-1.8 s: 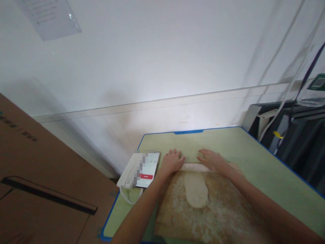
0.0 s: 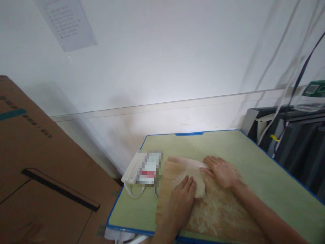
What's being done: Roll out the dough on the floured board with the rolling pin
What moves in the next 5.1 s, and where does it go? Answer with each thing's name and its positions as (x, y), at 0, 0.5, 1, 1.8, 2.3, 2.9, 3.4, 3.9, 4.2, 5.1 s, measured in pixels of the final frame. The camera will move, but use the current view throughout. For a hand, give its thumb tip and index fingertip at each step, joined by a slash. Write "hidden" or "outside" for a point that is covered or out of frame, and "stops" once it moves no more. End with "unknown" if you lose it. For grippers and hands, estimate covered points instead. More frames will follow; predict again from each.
wooden rolling pin: (192, 163) (197, 152) (190, 170) (190, 174) (195, 169) (195, 169) (195, 173) (196, 177) (195, 176) (193, 170)
flat oval piece of dough: (194, 183) (191, 174) (198, 187) (196, 184) stops
left hand: (193, 196)/(198, 183) (189, 184)/(191, 174) (203, 201)/(206, 190) (189, 174)/(188, 167) (188, 158)/(184, 159) (188, 165)/(187, 160) (187, 165)/(185, 157) (188, 176)/(186, 166) (188, 168)/(184, 163) (182, 157)/(179, 161)
right hand: (202, 166)/(204, 167) (207, 159)/(208, 160) (201, 173)/(205, 174) (193, 171)/(191, 164) (191, 155)/(193, 155) (193, 155)/(196, 157) (195, 160)/(196, 159) (207, 172)/(202, 170) (207, 169)/(203, 167) (201, 156)/(204, 163)

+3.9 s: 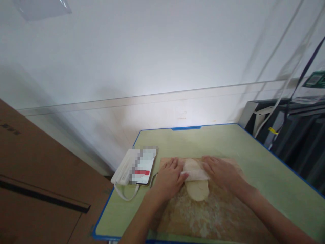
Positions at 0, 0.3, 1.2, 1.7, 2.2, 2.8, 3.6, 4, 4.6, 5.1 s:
wooden rolling pin: (195, 175) (194, 173) (191, 167) (191, 166) (193, 171) (195, 175) (191, 165) stops
left hand: (187, 174)/(184, 163) (186, 166)/(182, 160) (179, 154)/(176, 158) (178, 152)/(176, 157) (181, 161)/(179, 161) (183, 167)/(180, 163) (177, 150)/(175, 156) (177, 149)/(175, 155) (179, 155)/(175, 160) (179, 155)/(175, 156)
right hand: (207, 169)/(201, 166) (206, 166)/(202, 163) (200, 152)/(202, 159) (199, 152)/(201, 159) (204, 161)/(202, 163) (205, 166)/(201, 163) (198, 150)/(201, 157) (198, 150)/(200, 156) (198, 153)/(200, 160) (199, 153)/(200, 157)

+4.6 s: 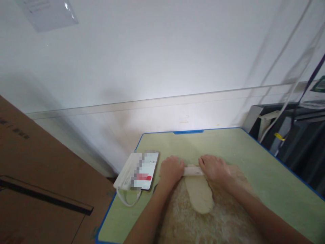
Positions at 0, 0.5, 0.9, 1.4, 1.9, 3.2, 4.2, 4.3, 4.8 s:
wooden rolling pin: (193, 171) (193, 170) (194, 177) (199, 192) (202, 199) (204, 221) (202, 195) (201, 194) (203, 208)
left hand: (182, 160)/(177, 164) (181, 160)/(178, 161) (187, 181)/(182, 176) (185, 183)/(184, 187) (185, 190)/(184, 194) (186, 227)/(186, 211) (187, 181)/(184, 171) (187, 181)/(184, 171) (188, 200)/(187, 181)
right hand: (201, 158)/(203, 165) (202, 159)/(202, 162) (202, 177)/(205, 175) (211, 188)/(212, 184) (218, 194)/(212, 185) (222, 230)/(217, 207) (215, 181)/(210, 175) (215, 182)/(210, 176) (219, 201)/(211, 186)

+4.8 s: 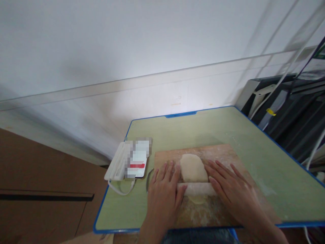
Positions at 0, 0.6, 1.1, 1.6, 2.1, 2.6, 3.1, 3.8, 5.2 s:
wooden rolling pin: (196, 189) (198, 200) (199, 207) (199, 200) (195, 193) (192, 180) (192, 185) (194, 195) (194, 194)
left hand: (182, 184)/(180, 166) (184, 203)/(183, 180) (179, 215)/(183, 192) (171, 203)/(177, 193) (186, 198)/(181, 178) (182, 174)/(179, 162) (184, 180)/(180, 165) (187, 193)/(179, 173) (179, 189)/(177, 175)
right hand: (211, 180)/(203, 167) (214, 195)/(207, 178) (217, 208)/(211, 187) (218, 202)/(213, 188) (208, 198)/(210, 176) (202, 172)/(200, 159) (206, 180)/(204, 166) (209, 198)/(209, 176) (206, 192)/(204, 172)

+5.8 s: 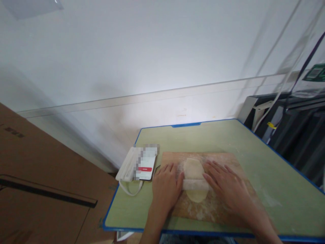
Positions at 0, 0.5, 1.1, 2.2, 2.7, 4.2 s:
wooden rolling pin: (194, 184) (196, 196) (197, 207) (196, 188) (197, 194) (197, 198)
left hand: (180, 173)/(178, 166) (181, 190)/(179, 174) (179, 210)/(179, 189) (184, 176)/(183, 170) (192, 196)/(187, 177) (193, 204)/(186, 181)
right hand: (207, 177)/(201, 169) (209, 197)/(208, 179) (212, 213)/(209, 193) (206, 177)/(203, 168) (208, 189)/(204, 176) (209, 193)/(206, 178)

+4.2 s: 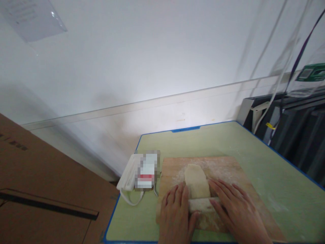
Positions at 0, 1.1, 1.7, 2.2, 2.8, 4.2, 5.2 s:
wooden rolling pin: (200, 205) (198, 201) (199, 201) (199, 202) (198, 200) (198, 198) (201, 210)
left hand: (196, 212)/(188, 188) (196, 202)/(190, 183) (196, 206)/(189, 186) (199, 207)/(190, 186) (198, 204)/(190, 185) (190, 190)/(186, 175) (186, 213)/(187, 200)
right hand: (212, 200)/(208, 184) (210, 193)/(208, 181) (210, 193)/(208, 182) (211, 194)/(208, 182) (210, 190)/(208, 181) (209, 192)/(203, 177) (215, 219)/(215, 203)

